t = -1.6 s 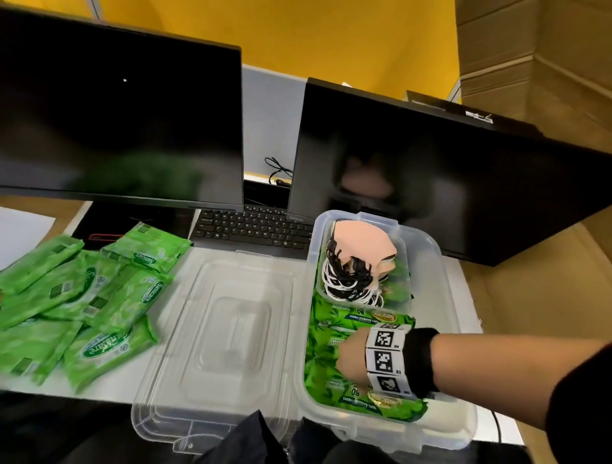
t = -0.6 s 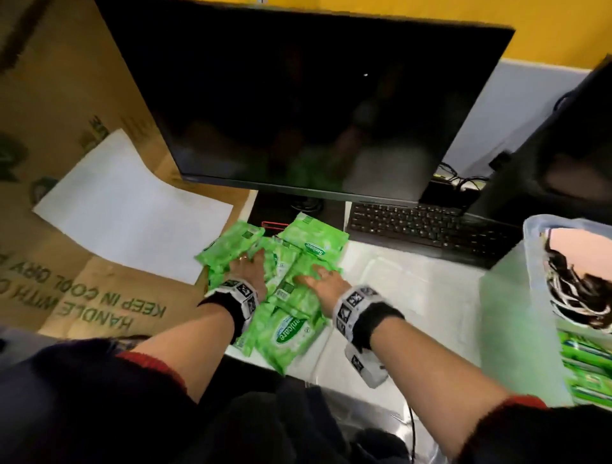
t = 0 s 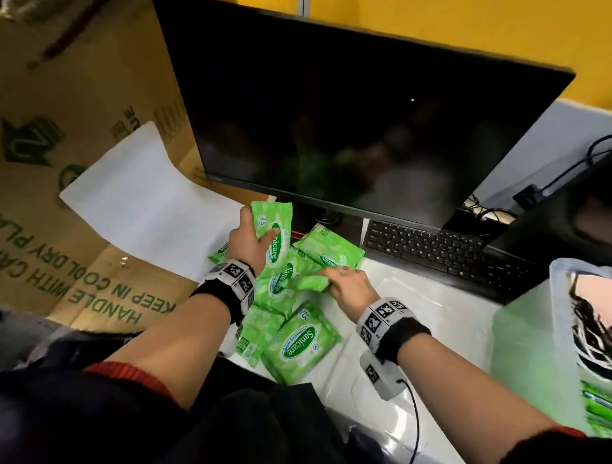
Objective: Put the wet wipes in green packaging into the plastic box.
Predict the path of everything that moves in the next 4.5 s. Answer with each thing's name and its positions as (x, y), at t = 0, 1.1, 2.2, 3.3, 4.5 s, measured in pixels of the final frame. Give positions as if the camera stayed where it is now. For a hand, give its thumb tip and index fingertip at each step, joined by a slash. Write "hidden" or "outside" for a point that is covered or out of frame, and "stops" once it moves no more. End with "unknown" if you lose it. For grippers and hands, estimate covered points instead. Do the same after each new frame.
stack of green wet wipe packs: (273, 234) (279, 257) (400, 305) hidden outside
left hand: (276, 227)/(256, 207) (275, 246)/(248, 205) (373, 296)/(343, 242) unknown
right hand: (331, 283)/(314, 267) (325, 276)/(335, 241) (399, 320)/(407, 288) unknown

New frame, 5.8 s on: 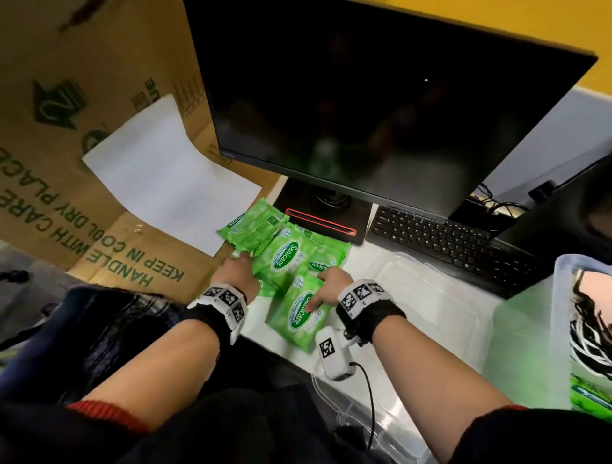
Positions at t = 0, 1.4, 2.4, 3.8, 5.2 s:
stack of green wet wipe packs: (300, 309) (247, 262) (331, 274) hidden (609, 451)
left hand: (246, 276)/(244, 251) (244, 248)/(217, 247) (343, 262)/(336, 256) unknown
right hand: (304, 306)/(320, 275) (282, 254)/(298, 264) (328, 285)/(358, 234) unknown

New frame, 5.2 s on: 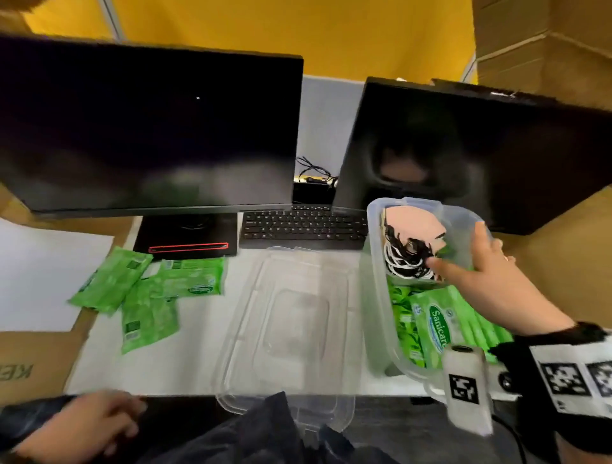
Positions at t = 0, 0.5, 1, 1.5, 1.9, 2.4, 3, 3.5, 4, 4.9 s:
stack of green wet wipe packs: (191, 277) (172, 277) (166, 291) (185, 253) (157, 271) (159, 268) (136, 278) (70, 324) (78, 323) (198, 278)
green wet wipe pack: (111, 279) (111, 279) (111, 279) (111, 279) (111, 279) (111, 279) (111, 279) (103, 279) (113, 300) (190, 273)

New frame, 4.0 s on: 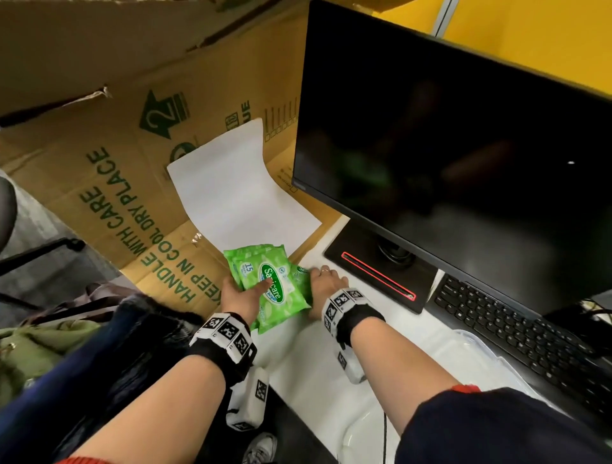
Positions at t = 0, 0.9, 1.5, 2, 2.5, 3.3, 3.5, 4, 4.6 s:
stack of green wet wipe packs: (270, 285) (400, 335) (377, 327) (372, 333) (358, 321) (345, 326) (373, 318) hidden hidden
green wet wipe pack: (301, 284) (394, 325) (394, 331) (370, 324) (353, 313) (340, 327) (360, 316) hidden hidden
left hand: (271, 277)/(245, 270) (392, 309)/(394, 317) (379, 322)/(371, 302) (360, 319)/(365, 306) (343, 285)/(329, 281) (319, 328)/(331, 284) (301, 334)/(315, 299) unknown
right hand: (313, 304)/(314, 271) (399, 345)/(403, 317) (423, 311)/(438, 320) (377, 317)/(376, 304) (331, 335)/(349, 299) (357, 339)/(360, 310) (379, 331)/(385, 304) unknown

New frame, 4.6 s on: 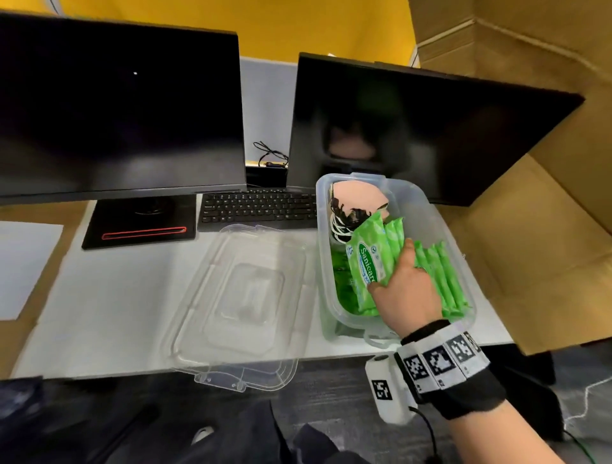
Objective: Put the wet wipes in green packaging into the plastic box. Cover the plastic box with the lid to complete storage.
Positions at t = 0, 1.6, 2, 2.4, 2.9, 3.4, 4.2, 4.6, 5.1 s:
clear plastic lid: (247, 301) (233, 296) (166, 244) (120, 240) (128, 181) (310, 219) (390, 257) (379, 259) (290, 253)
clear plastic box: (392, 254) (392, 254) (392, 254) (392, 254) (392, 254) (392, 254) (392, 254) (396, 273) (320, 269)

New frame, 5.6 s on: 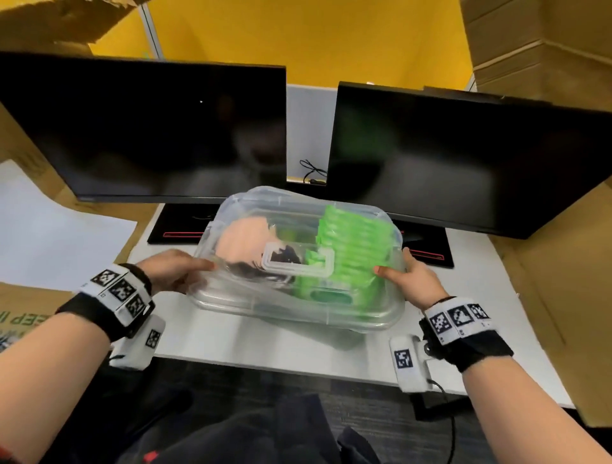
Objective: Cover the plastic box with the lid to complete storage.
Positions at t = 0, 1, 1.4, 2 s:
clear plastic lid: (298, 263) (293, 257) (294, 252) (297, 250)
left hand: (215, 271)/(210, 276) (216, 248)/(215, 256) (225, 249)/(223, 267) (223, 226)/(217, 231)
right hand: (372, 268)/(386, 254) (374, 247)/(386, 244) (367, 249)/(395, 244) (368, 257)/(387, 259)

